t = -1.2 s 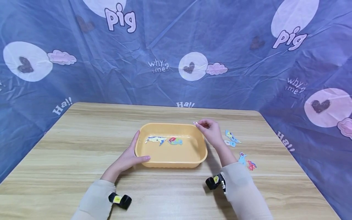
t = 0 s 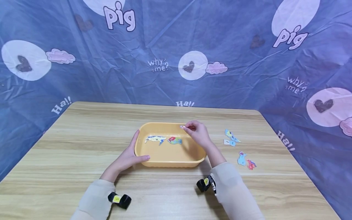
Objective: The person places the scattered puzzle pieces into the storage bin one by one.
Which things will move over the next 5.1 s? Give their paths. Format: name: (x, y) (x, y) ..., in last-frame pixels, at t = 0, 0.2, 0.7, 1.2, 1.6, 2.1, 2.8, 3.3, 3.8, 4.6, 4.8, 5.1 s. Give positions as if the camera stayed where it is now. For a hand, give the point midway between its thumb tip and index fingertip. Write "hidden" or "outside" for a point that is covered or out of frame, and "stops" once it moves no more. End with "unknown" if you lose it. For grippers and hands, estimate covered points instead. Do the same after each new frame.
small pink puzzle piece: (183, 127) (182, 128) (181, 132) (182, 135) (182, 136) (182, 138) (184, 140) hidden hidden (186, 142) stops
right hand: (188, 129) (187, 130) (187, 134) (188, 136) (188, 137) (188, 139) (191, 142) (192, 141) (187, 134) (191, 126) (196, 125) (206, 123)

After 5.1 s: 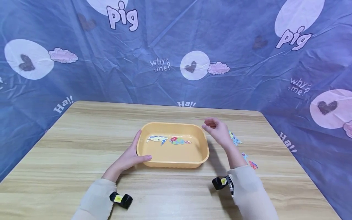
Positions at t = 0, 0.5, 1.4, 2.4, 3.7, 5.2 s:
long blue and yellow puzzle piece: (234, 138) (234, 138) (234, 138) (233, 137) (234, 137) (226, 127)
right hand: (208, 124) (226, 126) (247, 137) (244, 142) (244, 142) (236, 132)

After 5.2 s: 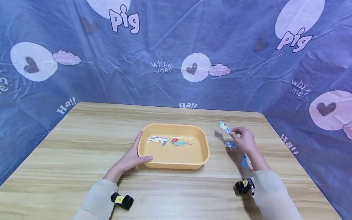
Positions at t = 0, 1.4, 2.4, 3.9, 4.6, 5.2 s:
long blue and yellow puzzle piece: (227, 128) (204, 118) (181, 122) (157, 139) (154, 146) (153, 149)
right hand: (237, 133) (215, 122) (191, 125) (167, 141) (163, 148) (162, 150)

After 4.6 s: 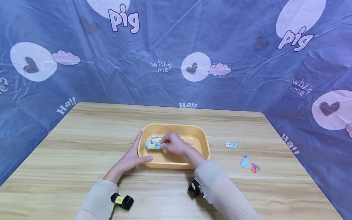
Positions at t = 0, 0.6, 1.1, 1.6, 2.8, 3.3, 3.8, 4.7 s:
right hand: (163, 148) (162, 150) (162, 151) (162, 149) (171, 133) (191, 128) (215, 126) (242, 139)

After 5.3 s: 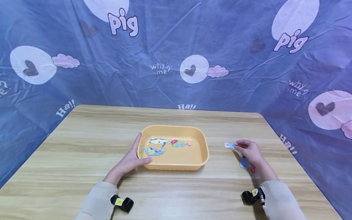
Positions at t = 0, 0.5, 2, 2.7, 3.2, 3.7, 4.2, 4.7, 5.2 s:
short white and blue puzzle piece: (230, 145) (230, 146) (230, 145) (228, 138) (228, 133) (223, 127) (212, 124) (201, 125) (190, 130)
right hand: (240, 145) (238, 147) (239, 147) (237, 140) (237, 135) (232, 129) (220, 126) (209, 128) (197, 132)

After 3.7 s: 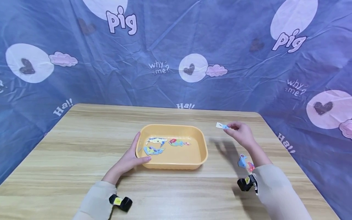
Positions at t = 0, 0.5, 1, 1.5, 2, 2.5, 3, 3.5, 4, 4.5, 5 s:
short white and blue puzzle piece: (222, 126) (211, 123) (200, 124) (188, 129) (179, 135) (173, 141) (172, 143) (172, 146) (172, 148) stops
right hand: (230, 128) (219, 126) (207, 127) (196, 132) (186, 137) (180, 143) (179, 146) (179, 148) (179, 150) stops

